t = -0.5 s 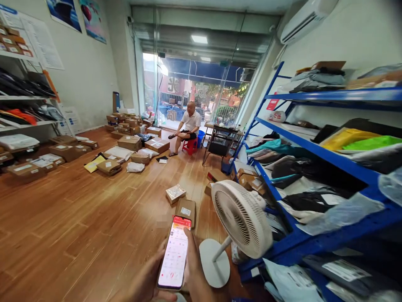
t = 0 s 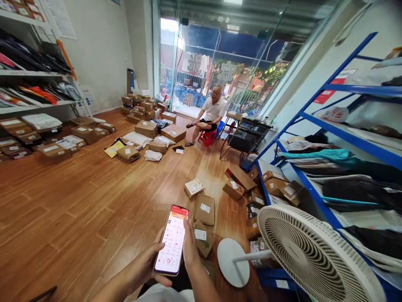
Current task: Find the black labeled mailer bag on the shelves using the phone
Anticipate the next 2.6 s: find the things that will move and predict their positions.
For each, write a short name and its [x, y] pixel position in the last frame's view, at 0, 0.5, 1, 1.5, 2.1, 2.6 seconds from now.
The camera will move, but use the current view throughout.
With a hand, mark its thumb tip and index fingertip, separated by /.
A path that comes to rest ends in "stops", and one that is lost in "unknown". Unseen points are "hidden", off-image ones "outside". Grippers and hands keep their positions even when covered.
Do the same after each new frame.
smartphone: [172, 240] [165, 182] [156, 153] [148, 147] [148, 148] [150, 150]
left hand: [166, 241]/[167, 226] [160, 188]/[160, 180] [151, 160]/[150, 155] [146, 147]/[146, 147] [141, 152]/[147, 151] [143, 153]/[148, 151]
right hand: [185, 217]/[178, 218] [170, 165]/[167, 173] [158, 151]/[157, 148] [147, 148]/[150, 142] [152, 139]/[151, 145] [155, 144]/[154, 148]

